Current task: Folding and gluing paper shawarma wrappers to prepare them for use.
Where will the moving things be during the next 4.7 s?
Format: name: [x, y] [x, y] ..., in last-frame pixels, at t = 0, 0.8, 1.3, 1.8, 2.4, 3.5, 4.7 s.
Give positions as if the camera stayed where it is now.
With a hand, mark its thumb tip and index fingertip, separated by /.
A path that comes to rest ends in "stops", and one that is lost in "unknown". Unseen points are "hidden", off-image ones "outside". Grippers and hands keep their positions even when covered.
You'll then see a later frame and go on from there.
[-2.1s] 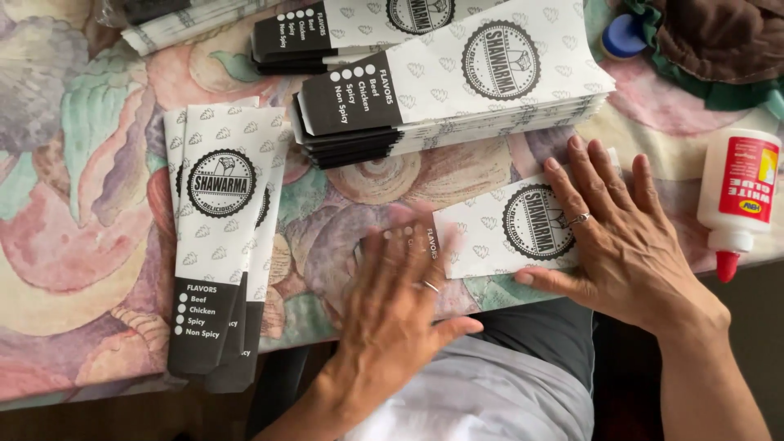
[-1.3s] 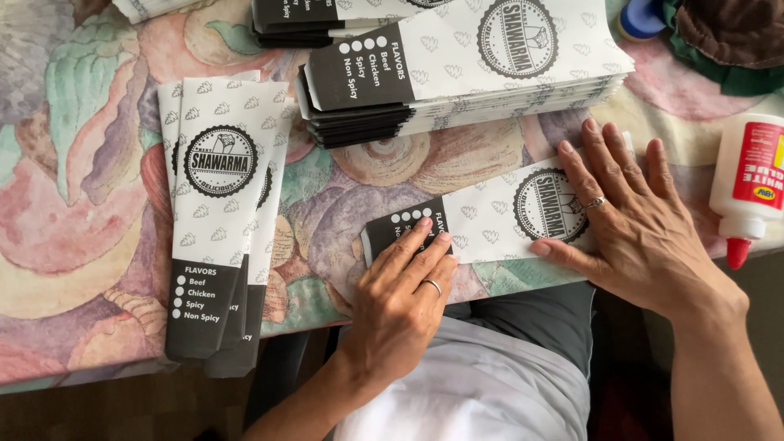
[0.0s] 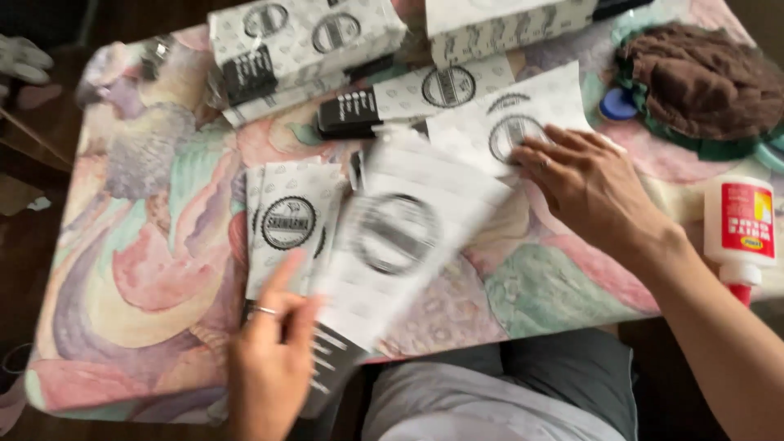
white glue bottle with red nozzle: [740, 230] [740, 230] hidden hidden outside [714, 296] [778, 213]
black and white shawarma wrapper: [377, 263] [279, 272] stops
black and white shawarma wrapper: [490, 145] [513, 265] [519, 265] [517, 263] [517, 265] [515, 264] [505, 258]
left hand: [319, 306]/[302, 292] [455, 302]/[463, 294] [464, 295]/[463, 292] [465, 301]/[461, 292] [451, 274]/[454, 258] [454, 262]/[449, 259] [446, 288]/[458, 287]
right hand: [525, 180]/[509, 151] [611, 307]/[592, 280] [613, 298]/[597, 279] unknown

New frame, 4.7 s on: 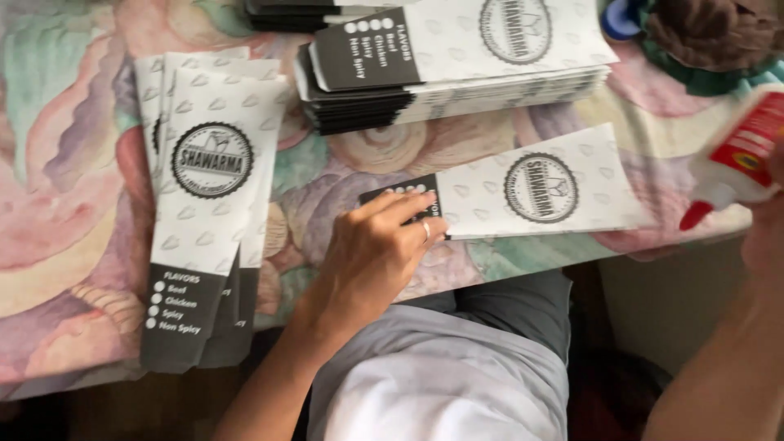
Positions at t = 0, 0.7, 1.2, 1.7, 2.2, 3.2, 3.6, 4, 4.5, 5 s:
white glue bottle with red nozzle: [744, 153] [721, 150] stops
black and white shawarma wrapper: [496, 196] [491, 199] [493, 199] [487, 200] [483, 239] [207, 227] stops
black and white shawarma wrapper: [463, 39] [463, 39] [463, 39] [463, 39] [463, 39] [485, 194] stops
left hand: [424, 231]/[440, 229] [416, 273]/[435, 230] [478, 232]/[468, 173] [471, 236]/[464, 167] [483, 271]/[467, 278] [415, 247]/[423, 233] [407, 247]/[419, 233] [424, 240]/[405, 260] [407, 244]/[427, 234] [415, 242]/[449, 234]
right hand: [772, 149]/[779, 123] [572, 285]/[582, 199] [591, 271]/[589, 200] [549, 213]/[559, 136] [608, 131]/[615, 95] [574, 237]/[566, 227] [585, 237]/[577, 226] [589, 236]/[586, 224] [590, 234]/[591, 221] [580, 222]/[581, 226]

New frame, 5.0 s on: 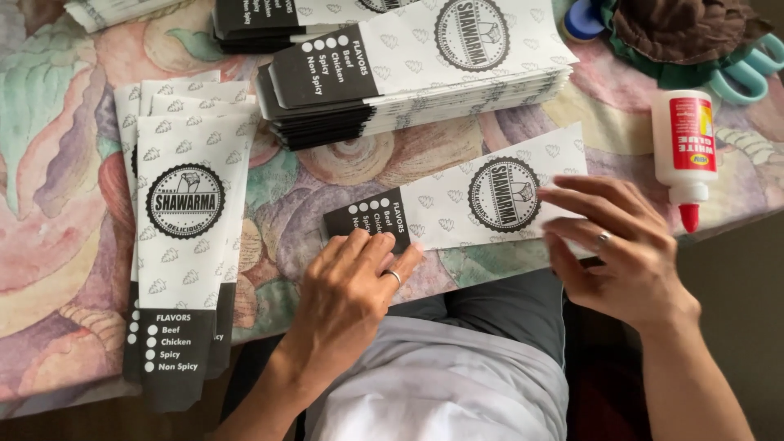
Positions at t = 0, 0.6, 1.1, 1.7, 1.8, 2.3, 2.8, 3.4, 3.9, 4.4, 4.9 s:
white glue bottle with red nozzle: [686, 147] [686, 147] [686, 147] [686, 147] [686, 147] [686, 147] [686, 147] [695, 152] [749, 230] [725, 231] [540, 238]
black and white shawarma wrapper: [457, 205] [455, 207] [462, 203] [452, 207] [453, 207] [453, 206] [461, 204] [463, 206] [470, 215] [470, 213] [462, 203]
left hand: [384, 253]/[416, 243] [392, 269]/[398, 252] [439, 212]/[439, 207] [418, 232]/[404, 184] [419, 234]/[401, 187] [419, 240]/[405, 186] [421, 241]/[426, 219] [392, 238]/[420, 226] [388, 216]/[416, 205] [410, 216]/[418, 194] [413, 195]/[396, 192]
right hand: [543, 227]/[544, 231] [496, 244]/[481, 168] [497, 248]/[479, 171] [498, 248]/[481, 171] [511, 254]/[494, 163] [476, 254]/[456, 164] [512, 317]/[514, 227] [676, 161]/[688, 150] [698, 252]/[734, 247] [684, 236]/[726, 263] [527, 247]/[597, 276]

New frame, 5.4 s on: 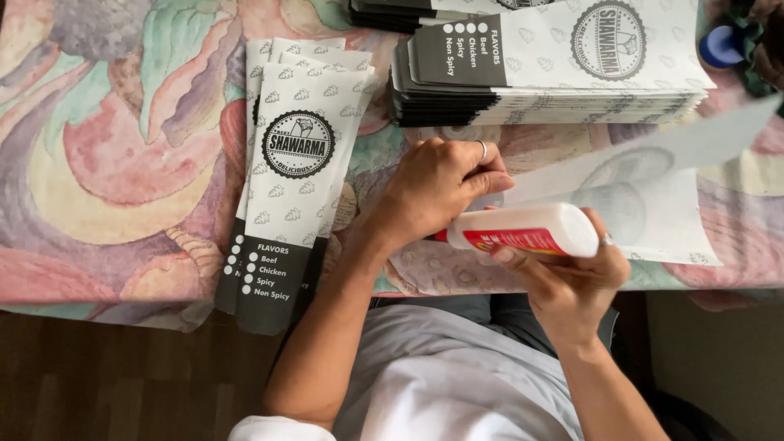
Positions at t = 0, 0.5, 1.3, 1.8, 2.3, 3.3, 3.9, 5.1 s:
white glue bottle with red nozzle: [519, 232] outside outside stops
black and white shawarma wrapper: [570, 194] [559, 213] [558, 213] [561, 214] [554, 211] [284, 173] stops
black and white shawarma wrapper: [554, 47] [554, 47] [554, 47] [554, 47] [554, 47] [580, 210] [580, 212] [574, 206]
left hand: [512, 182]/[497, 181] [508, 245]/[510, 235] [504, 259]/[514, 238] [439, 283]/[448, 239] [566, 298]/[536, 185] [371, 178]/[390, 156] [495, 254]/[511, 245] [490, 247]/[505, 236]
right hand: [496, 250]/[541, 246] outside [633, 255]/[635, 254] [632, 256]/[662, 165] [630, 252]/[692, 153] [598, 266]/[608, 209] [677, 263]/[665, 244] [670, 259]/[669, 241]

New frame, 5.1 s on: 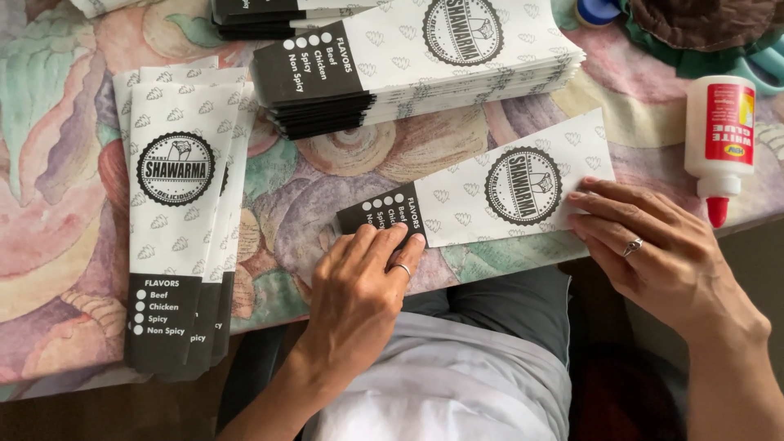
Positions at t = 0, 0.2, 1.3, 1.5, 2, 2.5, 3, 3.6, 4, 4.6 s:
left hand: [402, 254]/[413, 241] [406, 251]/[416, 242] [483, 198]/[482, 194] [434, 217]/[426, 203] [408, 232]/[378, 178] [424, 245]/[403, 183] [423, 247]/[427, 198] [441, 249]/[443, 221] [439, 247]/[442, 243] [421, 246]/[434, 236]
right hand: [575, 235]/[568, 219] [572, 234]/[567, 217] [522, 237]/[511, 141] [522, 235]/[512, 135] [517, 236]/[508, 137] [466, 301]/[475, 162] [474, 374]/[477, 225] [603, 235]/[602, 215] [588, 230]/[593, 221] [697, 151]/[731, 111]

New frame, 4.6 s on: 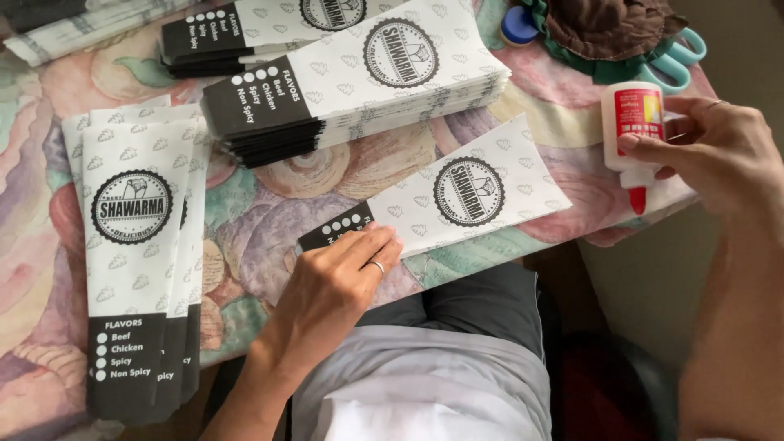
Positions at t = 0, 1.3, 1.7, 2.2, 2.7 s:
white glue bottle with red nozzle: [633, 135] [642, 184] [614, 189] [416, 238] [661, 141]
left hand: [385, 256]/[396, 245] [380, 227]/[372, 229] [378, 218]/[371, 218] [371, 213]/[372, 218] [392, 250]/[383, 255]
right hand: [622, 145]/[645, 108] [637, 193]/[689, 198] [613, 199]/[651, 183] [414, 252]/[451, 238] [722, 123]/[718, 106]

